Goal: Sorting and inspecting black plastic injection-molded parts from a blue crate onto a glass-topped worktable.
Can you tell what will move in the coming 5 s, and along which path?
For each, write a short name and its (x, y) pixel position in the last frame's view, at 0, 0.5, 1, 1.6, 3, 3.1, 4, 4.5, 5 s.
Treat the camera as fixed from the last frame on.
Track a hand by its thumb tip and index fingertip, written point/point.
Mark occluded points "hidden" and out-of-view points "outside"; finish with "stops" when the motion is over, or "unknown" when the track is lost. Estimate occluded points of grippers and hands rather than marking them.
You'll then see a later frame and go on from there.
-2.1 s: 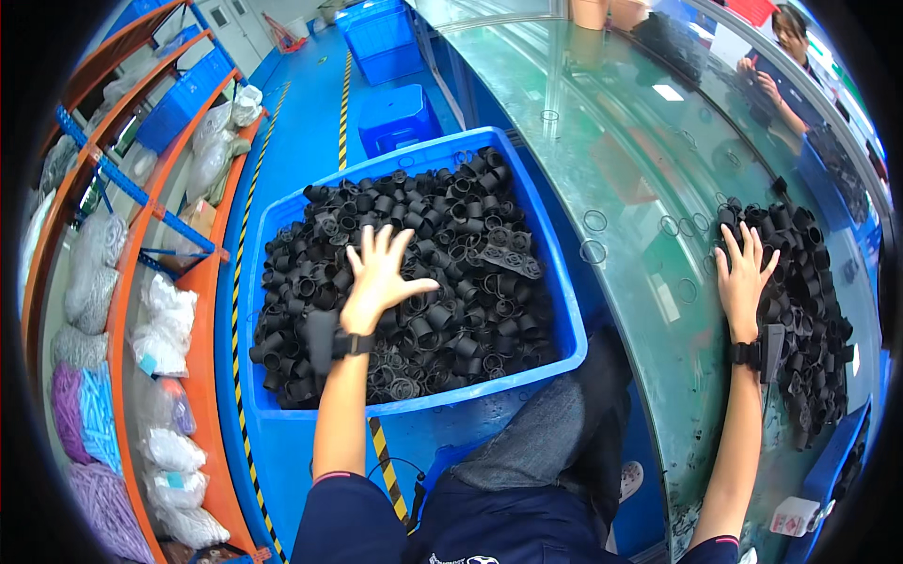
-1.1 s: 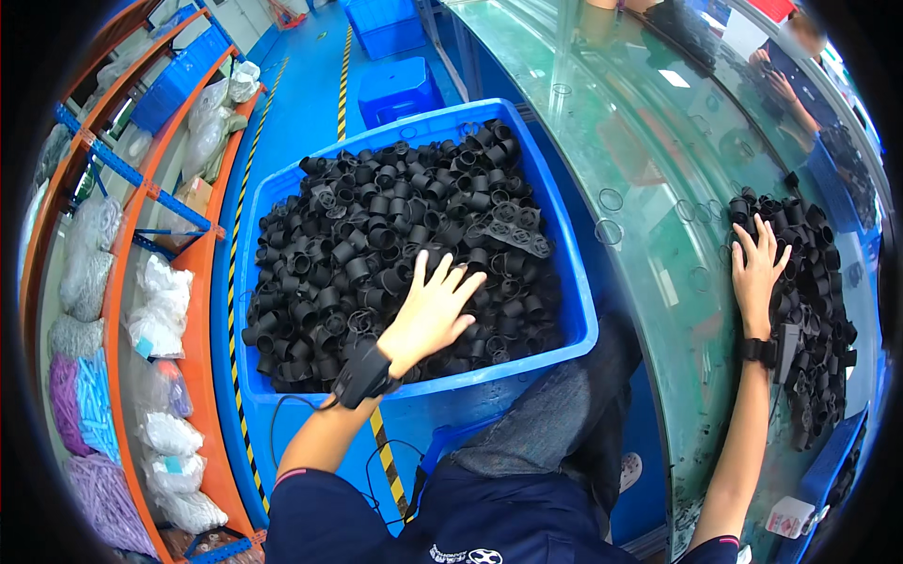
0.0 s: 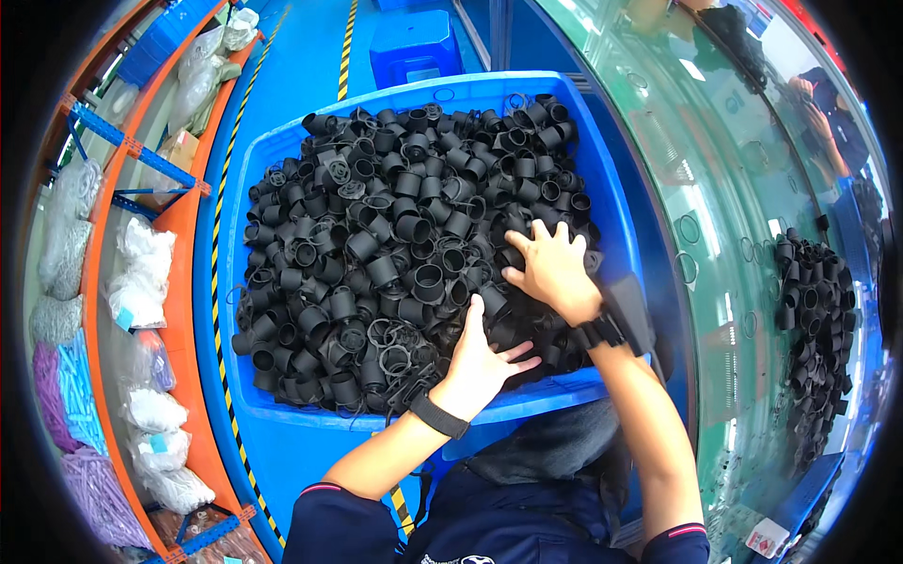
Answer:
handful of black plastic rings: hidden hidden (518, 310) (515, 314) (671, 252) (728, 264) (803, 367) (795, 376) hidden
left hand: (473, 294)/(510, 310) (490, 293)/(507, 318) (486, 288)/(517, 306) (472, 282)/(523, 295) (622, 217)/(666, 207) (692, 221)/(721, 206) (800, 377)/(798, 333) (803, 382)/(788, 323) (803, 375)/(801, 311)
right hand: (511, 273)/(512, 235) (505, 271)/(520, 230) (496, 284)/(513, 241) (505, 304)/(512, 262) (649, 245)/(668, 201) (718, 247)/(734, 201) (815, 373)/(829, 353) (770, 419)/(810, 380) (774, 400)/(812, 371)

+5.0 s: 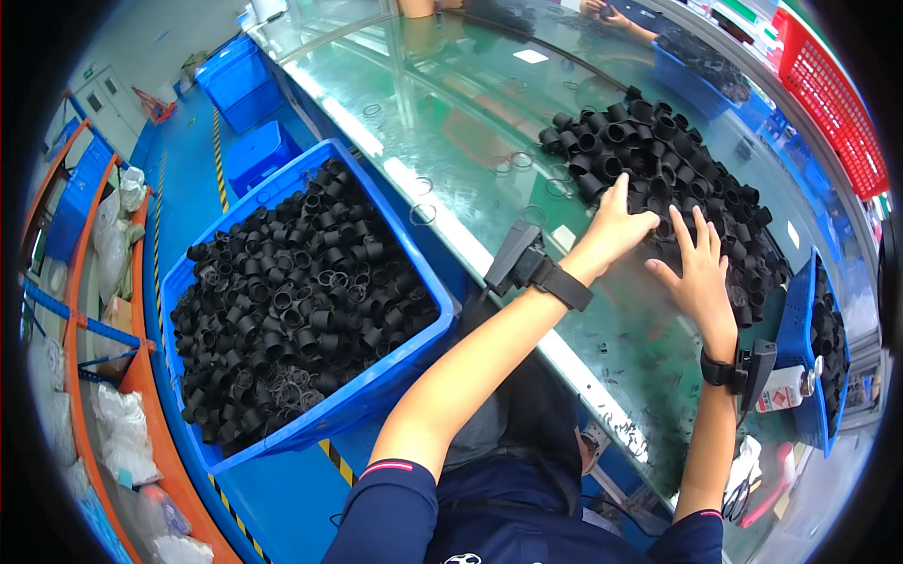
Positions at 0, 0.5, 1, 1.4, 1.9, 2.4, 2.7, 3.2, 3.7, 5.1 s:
tangled cluster of black plastic parts: hidden hidden (317, 314) (314, 319) (303, 307) (234, 249) (211, 227) (220, 128) (585, 31) (620, 122)
left hand: (657, 219)/(621, 173) (417, 236)/(397, 204) (335, 341)/(335, 293) (333, 346)/(336, 308) (314, 309)/(307, 282) (191, 215)/(195, 207) (127, 200)/(143, 186) (138, 79)/(163, 68) outside (570, 179)/(597, 111)
right hand: (652, 265)/(677, 211) (650, 263)/(655, 221) (645, 250)/(642, 210) stops

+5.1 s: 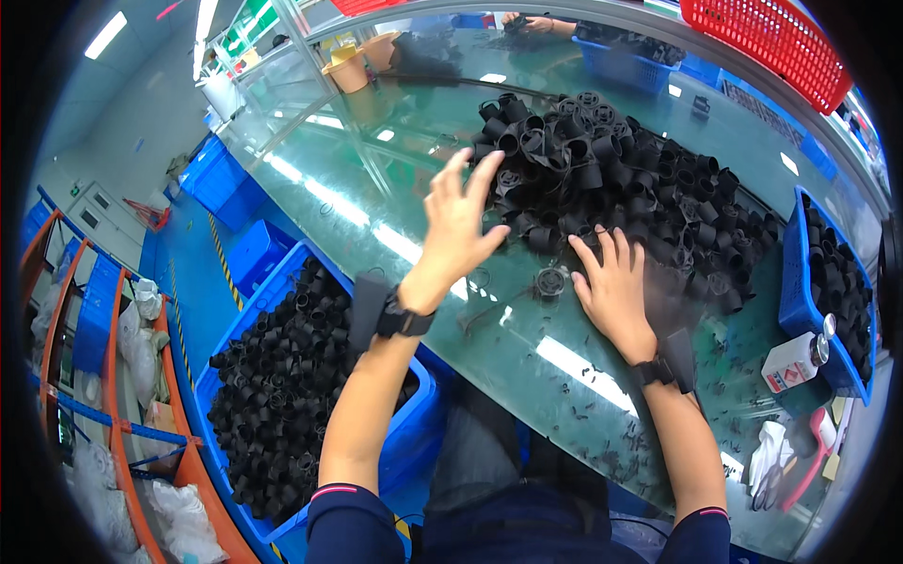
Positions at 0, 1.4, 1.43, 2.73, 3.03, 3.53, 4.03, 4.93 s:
handful of black plastic cylinders: hidden (349, 370) (349, 370) (344, 370) (313, 353) (281, 328) (276, 271) (708, 185)
left hand: (499, 230)/(497, 159) (329, 363)/(337, 367) (329, 362)/(337, 366) (330, 365)/(325, 359) (299, 344)/(291, 336) (260, 306)/(252, 296) (256, 222)/(254, 209) (713, 159)/(696, 142)
right hand: (580, 274)/(579, 238) (353, 348)/(357, 332) (352, 346)/(356, 328) (341, 355)/(341, 346) (312, 331)/(311, 320) (275, 288)/(278, 279) (286, 204)/(294, 177) (728, 160)/(731, 151)

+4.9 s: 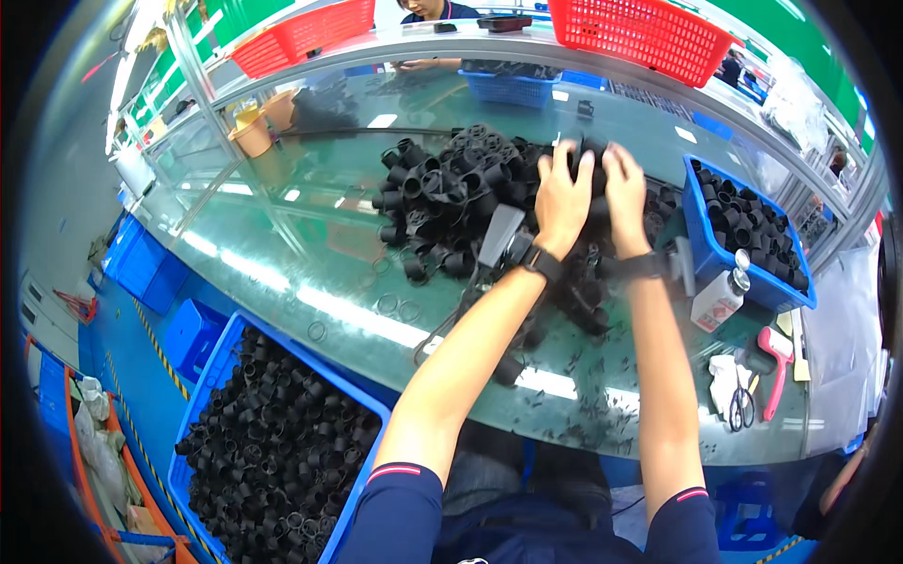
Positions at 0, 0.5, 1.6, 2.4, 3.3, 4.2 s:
handful of black plastic cylinders: (590, 180) (594, 216) hidden hidden hidden hidden
left hand: (591, 158)/(573, 147) (569, 213)/(555, 178) (561, 452)/(560, 408) outside (438, 511)/(439, 517) (447, 493)/(446, 499)
right hand: (606, 153)/(608, 145) (622, 196)/(629, 183) (600, 347)/(610, 297) (587, 331)/(596, 287) (606, 321)/(629, 284) (598, 328)/(617, 291)

